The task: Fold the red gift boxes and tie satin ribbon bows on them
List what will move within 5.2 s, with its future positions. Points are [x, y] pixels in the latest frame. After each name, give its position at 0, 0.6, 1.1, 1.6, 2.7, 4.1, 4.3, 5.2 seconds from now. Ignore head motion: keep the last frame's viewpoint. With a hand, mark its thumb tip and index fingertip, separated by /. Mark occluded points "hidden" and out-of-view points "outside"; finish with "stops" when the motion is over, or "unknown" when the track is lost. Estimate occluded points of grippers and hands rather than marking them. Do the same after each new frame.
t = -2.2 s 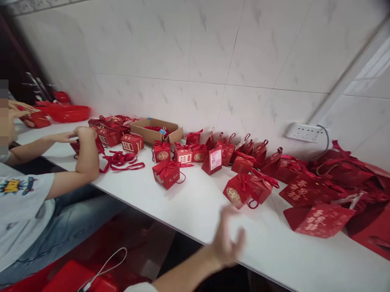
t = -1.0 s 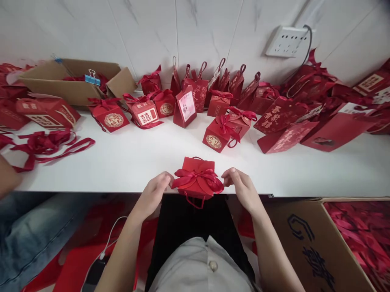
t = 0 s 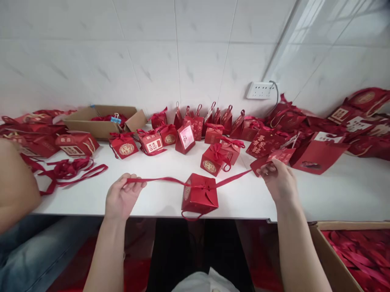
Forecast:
red gift box with red cord handles and satin ribbon: [200, 195] [201, 184] [189, 188] [192, 183] [198, 198] [197, 198] [196, 198] [199, 201]
left hand: [133, 176]/[125, 190] [207, 83]/[191, 104] [167, 102]/[168, 119] [186, 177]/[190, 176] [195, 184]/[195, 187] [167, 152]/[168, 157] [171, 154]/[169, 145] [181, 133]/[187, 140]
right hand: [267, 158]/[271, 170] [202, 98]/[218, 111] [209, 114]/[213, 124] [196, 178]/[194, 177] [201, 188]/[200, 191] [205, 193]/[206, 193] [198, 189]/[202, 189] [220, 144]/[216, 144]

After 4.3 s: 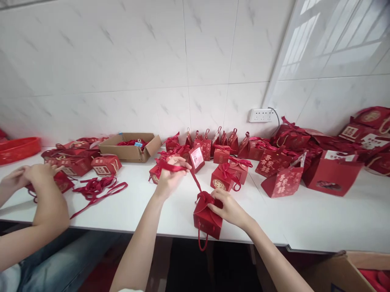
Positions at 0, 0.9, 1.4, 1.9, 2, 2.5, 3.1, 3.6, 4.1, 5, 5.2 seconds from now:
red gift box with red cord handles and satin ribbon: [208, 215] [210, 217] [214, 215] stops
left hand: [186, 171]/[185, 164] [194, 154]/[199, 160] [214, 153]/[215, 165] [219, 156]/[217, 174] [216, 153]/[217, 169] [216, 161]/[215, 172] [217, 170]/[219, 177] [195, 175]/[201, 177] [171, 209]/[173, 216] [197, 202]/[191, 211] [196, 206]/[191, 215]
right hand: [209, 205]/[214, 206] [225, 162]/[222, 163] [220, 154]/[219, 155] [217, 159]/[222, 158] [219, 160]/[223, 162] [214, 170]/[219, 168] [215, 174]/[213, 165] [240, 173]/[242, 167] [269, 197]/[277, 194] [231, 201]/[238, 208] [234, 205]/[241, 215]

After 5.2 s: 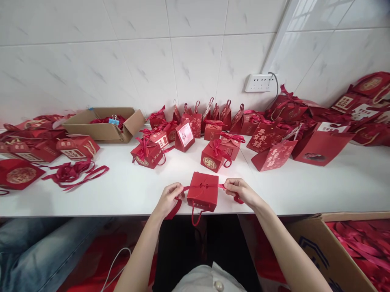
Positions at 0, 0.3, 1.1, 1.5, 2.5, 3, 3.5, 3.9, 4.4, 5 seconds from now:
left hand: [184, 186]/[179, 196] [188, 193]/[179, 201] [192, 190]/[190, 190] [191, 181]/[194, 186] [198, 186]/[199, 190] [199, 182]/[204, 188] [198, 182]/[202, 190] [197, 180]/[200, 188] [192, 187]/[193, 189] [195, 193]/[191, 197]
right hand: [223, 184]/[230, 192] [219, 187]/[218, 194] [203, 180]/[197, 178] [202, 180]/[198, 179] [204, 180]/[203, 182] [206, 180]/[205, 180] [205, 189]/[202, 186] [208, 185]/[203, 187] [215, 185]/[212, 185] [218, 184]/[222, 194]

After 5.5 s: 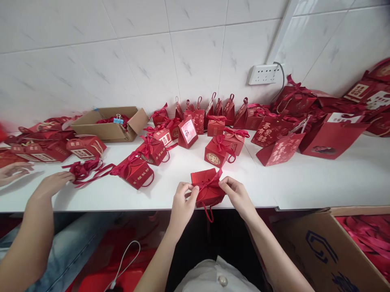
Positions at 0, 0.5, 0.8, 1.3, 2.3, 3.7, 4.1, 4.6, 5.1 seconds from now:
left hand: [197, 186]/[195, 196] [194, 186]/[193, 194] [196, 187]/[194, 193] [199, 195]/[197, 195] [195, 189]/[208, 179] [195, 185]/[189, 195] [194, 186]/[189, 196] [194, 185]/[189, 192] [194, 188]/[206, 181]
right hand: [219, 180]/[224, 190] [225, 179]/[227, 187] [205, 172]/[207, 177] [198, 179]/[202, 184] [214, 165]/[218, 168] [220, 175]/[229, 186] [222, 179]/[232, 190] [212, 164]/[213, 167] [197, 173]/[200, 176]

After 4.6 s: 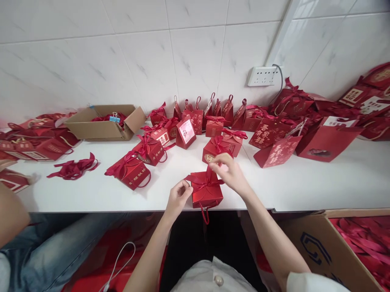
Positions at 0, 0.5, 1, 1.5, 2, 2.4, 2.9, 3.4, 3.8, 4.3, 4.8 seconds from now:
red gift box with red cord handles and satin ribbon: [206, 190] [205, 191] [213, 192] [210, 191] [207, 189] [206, 189] [207, 189] [206, 189] [207, 189] [195, 188] [199, 187]
left hand: [191, 186]/[186, 194] [191, 190]/[203, 183] [197, 196]/[210, 185] unknown
right hand: [210, 166]/[211, 169] [194, 174]/[198, 178] [203, 166]/[204, 172] unknown

